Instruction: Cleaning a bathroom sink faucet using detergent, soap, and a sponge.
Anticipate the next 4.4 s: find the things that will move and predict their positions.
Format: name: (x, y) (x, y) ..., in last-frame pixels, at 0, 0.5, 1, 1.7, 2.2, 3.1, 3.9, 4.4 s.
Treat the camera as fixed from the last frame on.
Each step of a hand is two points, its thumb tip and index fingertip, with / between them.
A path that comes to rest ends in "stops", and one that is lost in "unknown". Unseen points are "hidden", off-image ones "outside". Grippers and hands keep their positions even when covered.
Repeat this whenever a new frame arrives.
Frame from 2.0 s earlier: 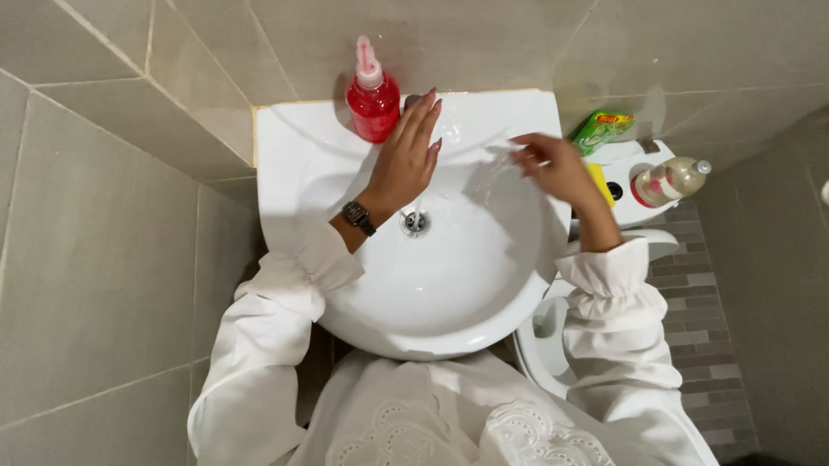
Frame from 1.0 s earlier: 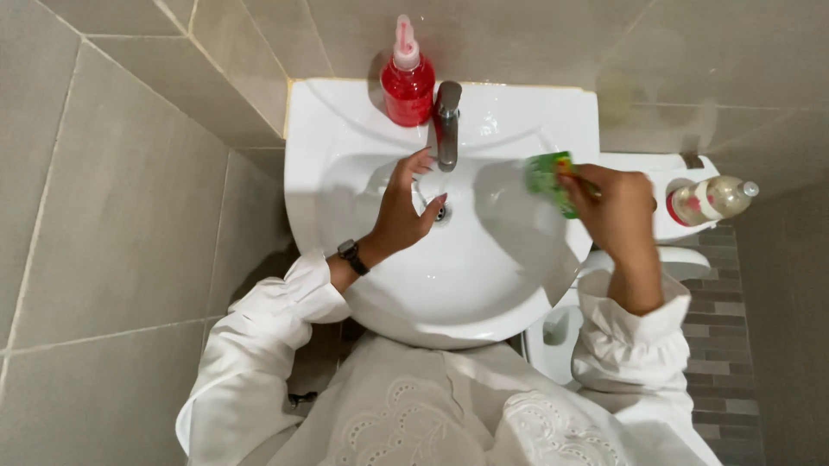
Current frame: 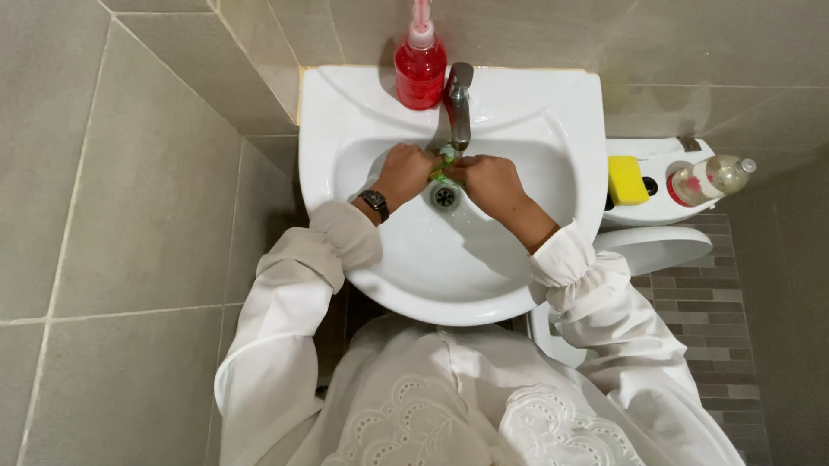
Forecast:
green detergent pouch: (444, 166) (436, 182) (430, 176) (388, 92) (387, 52) (372, 45) (388, 52) (388, 52)
clear plastic bottle with pink label: (707, 180) (707, 180) (707, 180) (707, 180) (707, 180) (707, 180) (706, 161) (779, 148)
left hand: (432, 167)/(438, 167) (421, 179)/(433, 172) (414, 185)/(407, 176) (396, 97)/(380, 59) (398, 97)/(379, 62) (396, 104)/(377, 59) (391, 110)/(376, 57) (395, 122)/(344, 78)
right hand: (458, 179)/(444, 174) (452, 177)/(437, 169) (445, 158)/(453, 160) (361, 22)/(371, 14) (519, 89)/(509, 91) (549, 138)/(544, 135) (678, 150)/(744, 157) (744, 146)/(825, 163)

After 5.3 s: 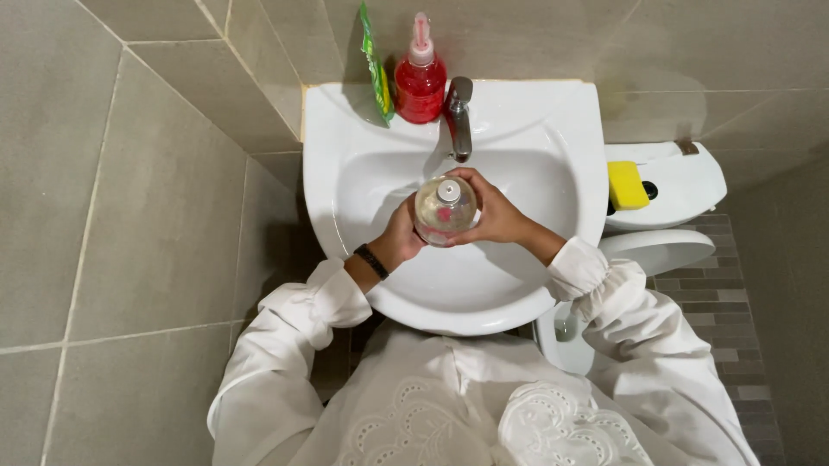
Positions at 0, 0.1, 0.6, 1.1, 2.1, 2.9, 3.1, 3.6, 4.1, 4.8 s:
clear plastic bottle with pink label: (444, 208) (436, 213) (409, 206) (405, 198) (411, 202) (455, 211) (503, 173) (522, 88) (511, 81) (505, 74)
left hand: (423, 192)/(441, 192) (411, 192)/(428, 191) (387, 192)/(401, 187) (386, 189)/(403, 182) (409, 213)/(410, 202) (435, 187)/(445, 194) (445, 182)/(455, 185) (467, 178)/(471, 176) (468, 178)/(470, 178) (455, 161)/(460, 174)
right hand: (450, 244)/(444, 176) (444, 250)/(434, 178) (469, 169)/(449, 178) (438, 195)/(420, 194) (455, 165)/(442, 167) (453, 243)/(456, 174) (493, 207)/(515, 134) (499, 106)/(547, 49) (498, 110)/(539, 42) (462, 168)/(458, 175)

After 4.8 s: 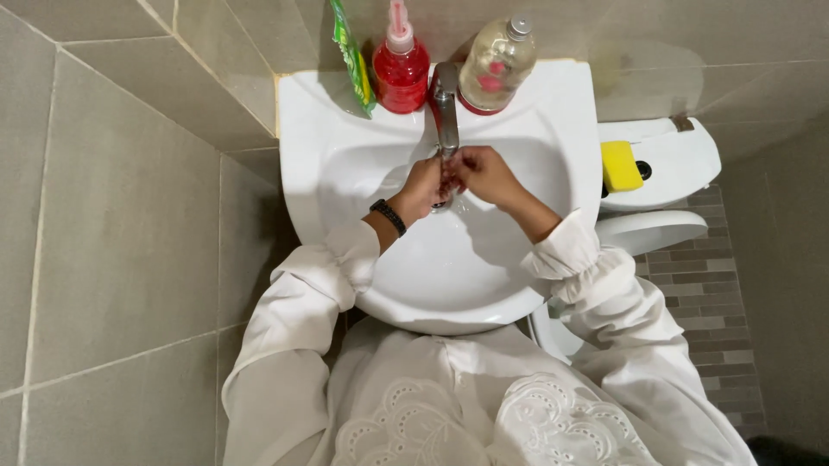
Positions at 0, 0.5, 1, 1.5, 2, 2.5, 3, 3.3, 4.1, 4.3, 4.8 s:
yellow and green sponge: (620, 166) (620, 166) (629, 148) (584, 160) (441, 174) (432, 169) (435, 174) (437, 174) (441, 178) (440, 174) (454, 164)
left hand: (445, 154)/(451, 168) (451, 167)/(457, 173) (447, 156)/(447, 160) (430, 160)/(432, 161) (428, 160)/(429, 170) (426, 148)/(411, 156) (419, 165)/(412, 147) (422, 162)/(418, 152) (422, 167)/(422, 154) (427, 156)/(415, 144) (458, 185)/(444, 152)
right hand: (452, 164)/(448, 172) (644, 122)/(644, 112) (611, 158)/(650, 146) (600, 181)/(593, 156) (458, 137)/(439, 168) (436, 153)/(438, 146) (442, 158)/(434, 155) (434, 152)/(435, 162) (437, 156)/(435, 170) (435, 165)/(426, 154) (459, 135)/(458, 159)

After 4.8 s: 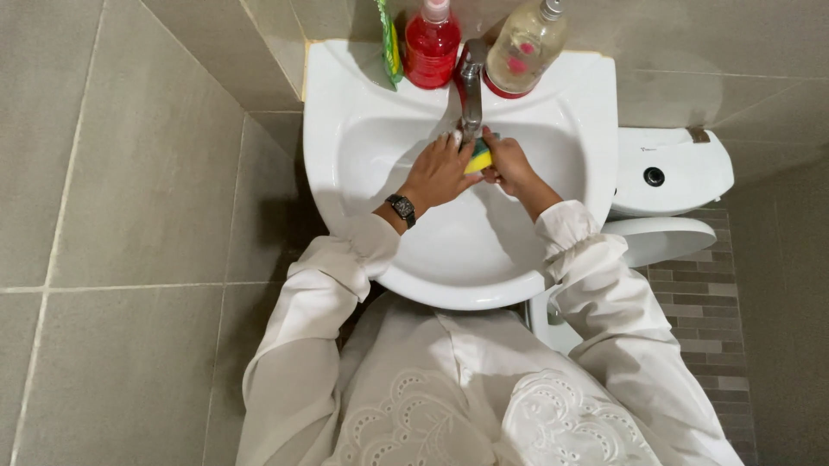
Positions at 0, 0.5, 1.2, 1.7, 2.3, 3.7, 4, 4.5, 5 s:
yellow and green sponge: (477, 155) (469, 157) (458, 171) (457, 168) (459, 168) (461, 159) (460, 157) (449, 171) (447, 163)
left hand: (481, 174)/(471, 139) (465, 163)/(448, 155) (447, 155)/(444, 153) (446, 142)/(443, 159) (459, 151)/(451, 155) (456, 148)/(451, 142) (455, 144)/(451, 142) (450, 149)/(446, 151) (440, 136)/(446, 154)
right hand: (485, 127)/(481, 151) (474, 150)/(474, 162) (452, 156)/(455, 153) (478, 145)/(485, 136) (475, 78)/(465, 54) (470, 75)/(471, 51) (491, 142)/(505, 133) (454, 156)/(457, 153) (447, 164)/(449, 149)

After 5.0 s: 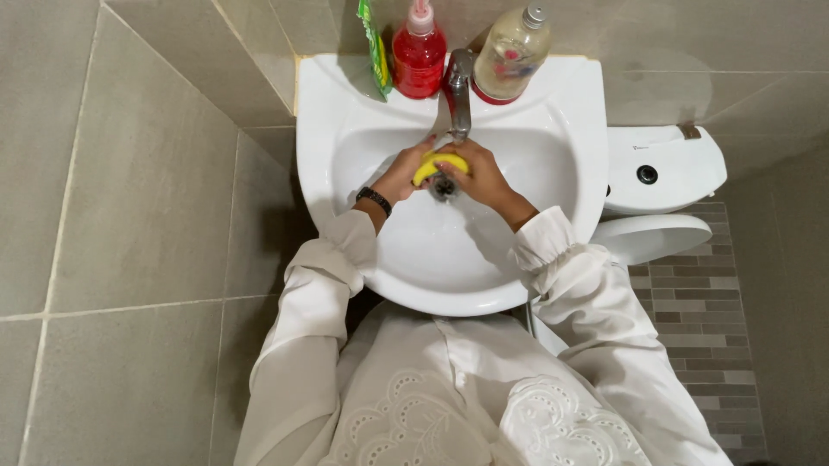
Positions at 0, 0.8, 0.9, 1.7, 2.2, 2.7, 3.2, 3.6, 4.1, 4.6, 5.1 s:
yellow and green sponge: (440, 163) (445, 163) (453, 160) (447, 162) (444, 161) (443, 165) (449, 174) (452, 174) (450, 167) (445, 178) (456, 170)
left hand: (433, 137)/(440, 155) (443, 140)/(437, 148) (461, 151)/(444, 141) (434, 146)/(432, 160) (437, 136)/(438, 149) (433, 131)/(437, 171) (438, 153)/(451, 172) (450, 188)/(443, 179) (449, 172)/(442, 186) (453, 189)/(449, 195) (441, 166)/(443, 162)
right hand: (440, 165)/(442, 150) (452, 146)/(455, 151) (468, 133)/(465, 147) (452, 148)/(453, 154) (445, 151)/(450, 164) (454, 149)/(459, 161) (462, 189)/(456, 151) (456, 168)/(461, 163) (464, 182)/(466, 145) (459, 174)/(446, 163) (462, 178)/(459, 168)

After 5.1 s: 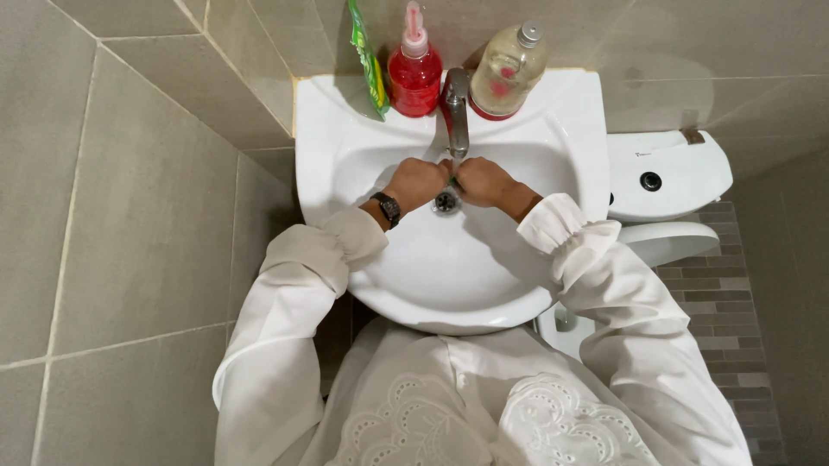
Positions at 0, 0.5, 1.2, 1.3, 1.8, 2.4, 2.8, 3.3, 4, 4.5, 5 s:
yellow and green sponge: (452, 176) (460, 189) (455, 188) (454, 182) (454, 179) (450, 172) (459, 171) (435, 170) (450, 182) (447, 166) (445, 178)
left hand: (437, 173)/(439, 168) (449, 183)/(449, 176) (441, 179)/(439, 175) (441, 173)/(438, 171) (437, 169)/(442, 158) (428, 173)/(428, 166) (435, 173)/(442, 156) (437, 169)/(439, 180) (431, 175)/(443, 157) (443, 178)/(430, 167) (453, 195)/(440, 198)
right hand: (458, 183)/(455, 174) (454, 197)/(456, 198) (451, 200)/(467, 197) (449, 194)/(467, 193) (442, 190)/(450, 194) (455, 162)/(452, 164) (461, 154)/(458, 162) (470, 187)/(454, 151) (448, 194)/(457, 195) (457, 186)/(461, 148) (462, 175)/(452, 157)

